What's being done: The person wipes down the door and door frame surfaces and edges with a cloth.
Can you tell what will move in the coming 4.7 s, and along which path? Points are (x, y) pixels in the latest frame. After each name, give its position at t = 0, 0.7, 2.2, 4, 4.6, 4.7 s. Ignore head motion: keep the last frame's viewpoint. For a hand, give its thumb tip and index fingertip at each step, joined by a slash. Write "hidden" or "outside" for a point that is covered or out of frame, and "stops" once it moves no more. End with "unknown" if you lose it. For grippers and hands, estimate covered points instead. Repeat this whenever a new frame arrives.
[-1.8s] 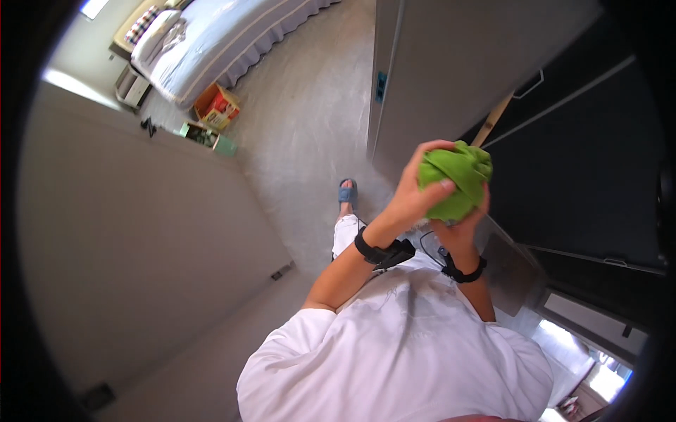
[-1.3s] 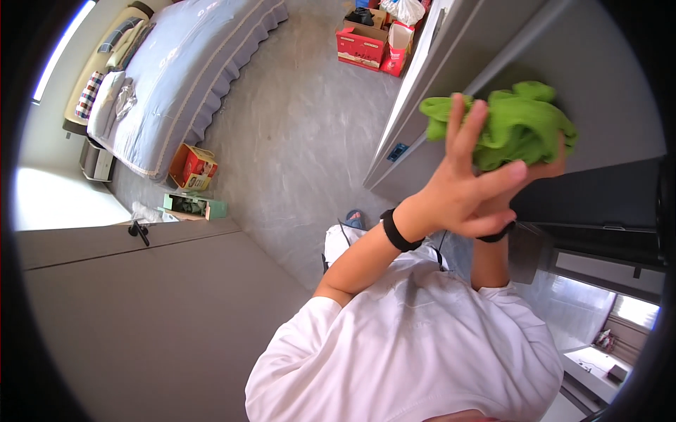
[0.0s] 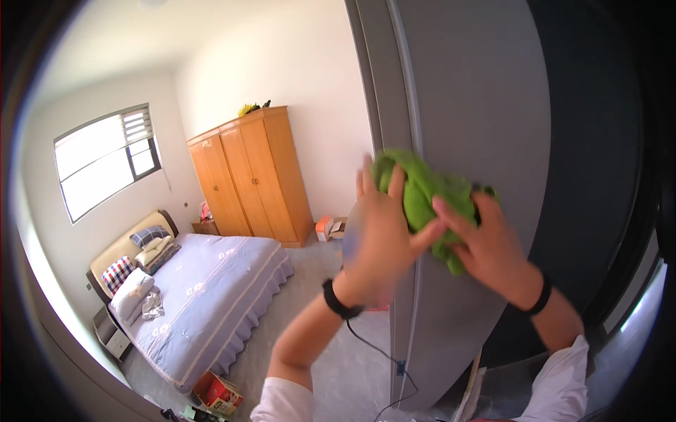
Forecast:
green cloth: (433, 200) outside outside outside (338, 58) (443, 85)
left hand: (444, 226)/(398, 169) outside outside outside (466, 39)/outside (471, 79)/(411, 29)
right hand: (460, 243)/(440, 204) outside outside outside (506, 42)/(502, 2) (511, 73)/(508, 30)

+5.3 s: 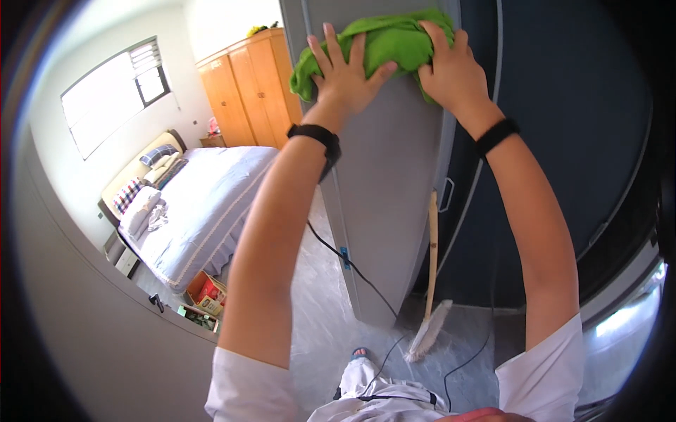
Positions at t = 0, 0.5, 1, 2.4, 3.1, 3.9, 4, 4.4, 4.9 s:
green cloth: (386, 46) outside outside hidden (388, 259) (388, 244) (392, 231) (416, 184) (422, 252)
left hand: (397, 70)/(358, 32) (376, 10)/outside unknown
right hand: (428, 62)/(424, 24) (412, 12)/outside unknown

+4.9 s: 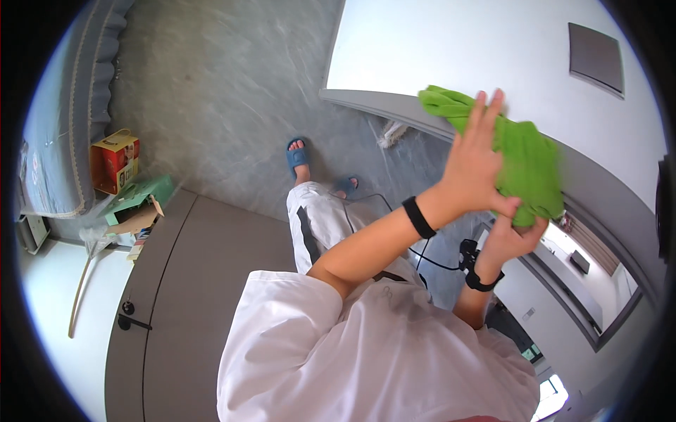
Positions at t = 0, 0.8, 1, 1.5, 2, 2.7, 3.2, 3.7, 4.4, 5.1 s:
green cloth: (518, 160) (426, 125) (490, 116) (455, 104) (413, 95) (429, 99) (424, 96) (426, 95) (470, 129) (466, 168)
left hand: (516, 201)/(519, 140) (423, 122)/(420, 98) (493, 132)/(498, 89) (453, 110)/(460, 77) (417, 105)/(422, 72) (428, 99)/(442, 69) (421, 94)/(434, 66) (424, 91)/(437, 66) (473, 105)/(481, 86) (446, 192)/(455, 137)
right hand: (514, 195)/(532, 194) (433, 157)/(440, 138) (476, 170)/(494, 153) (445, 152)/(460, 134) (418, 138)/(432, 122) (429, 139)/(449, 125) (432, 130)/(448, 118) (440, 125)/(456, 115) (480, 160)/(485, 141) (490, 179)/(492, 155)

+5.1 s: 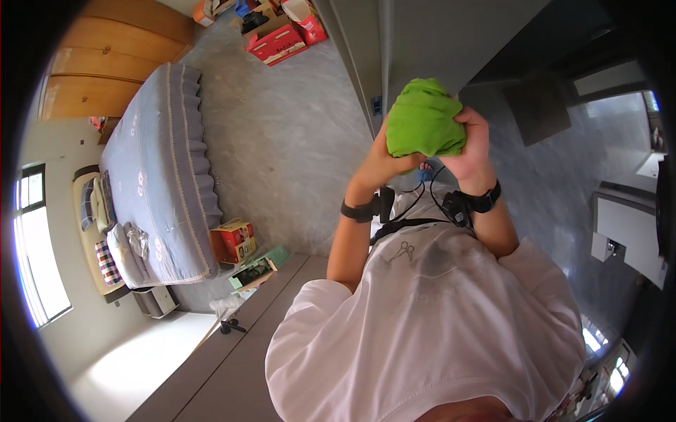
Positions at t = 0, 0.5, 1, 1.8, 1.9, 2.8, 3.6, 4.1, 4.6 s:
green cloth: (425, 119) (444, 99) (466, 91) (439, 88) (439, 86) (464, 48) (475, 32) (464, 47) (437, 84)
left hand: (417, 147)/(402, 105) (447, 123)/(432, 80) (471, 131)/(449, 84) (433, 108)/(433, 89) (437, 105)/(436, 86) (454, 87)/(449, 53) (464, 82)/(462, 44) (455, 90)/(443, 61) (436, 118)/(424, 97)
right hand: (455, 112)/(437, 94) (467, 100)/(428, 100) (488, 81)/(478, 72) (440, 84)/(442, 72) (440, 81)/(441, 69) (469, 31)/(474, 18) (480, 11)/outside (470, 32)/(482, 23) (442, 72)/(452, 67)

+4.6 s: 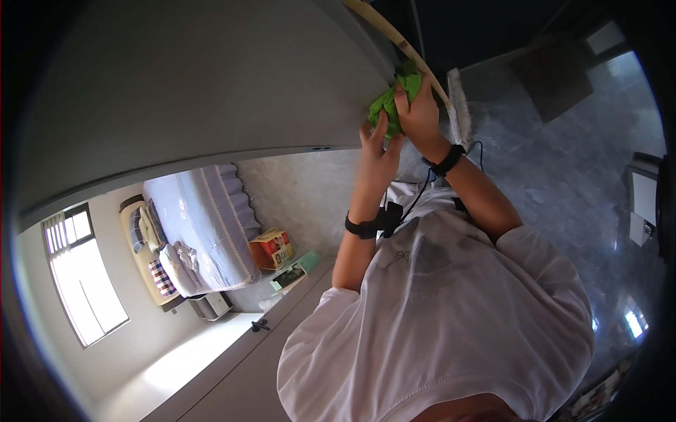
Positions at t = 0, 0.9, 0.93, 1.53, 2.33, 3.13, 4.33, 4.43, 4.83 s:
green cloth: (393, 99) (391, 113) (391, 113) (398, 125) (397, 129) (354, 139) (382, 137) (386, 132) (378, 137)
left hand: (398, 137)/(386, 115) (398, 145)/(378, 128) (398, 145)/(379, 129) (402, 153)/(394, 132) (388, 132)/(399, 132) (338, 139)/(335, 135) (391, 142)/(380, 132) (391, 136)/(392, 124) (405, 136)/(412, 126)
right hand: (393, 87)/(409, 74) (395, 101)/(407, 95) (393, 103)/(406, 94) (403, 111)/(410, 113) (403, 113)/(410, 112) (368, 134)/(365, 133) (384, 128)/(395, 119) (394, 124)/(407, 112) (423, 132)/(426, 105)

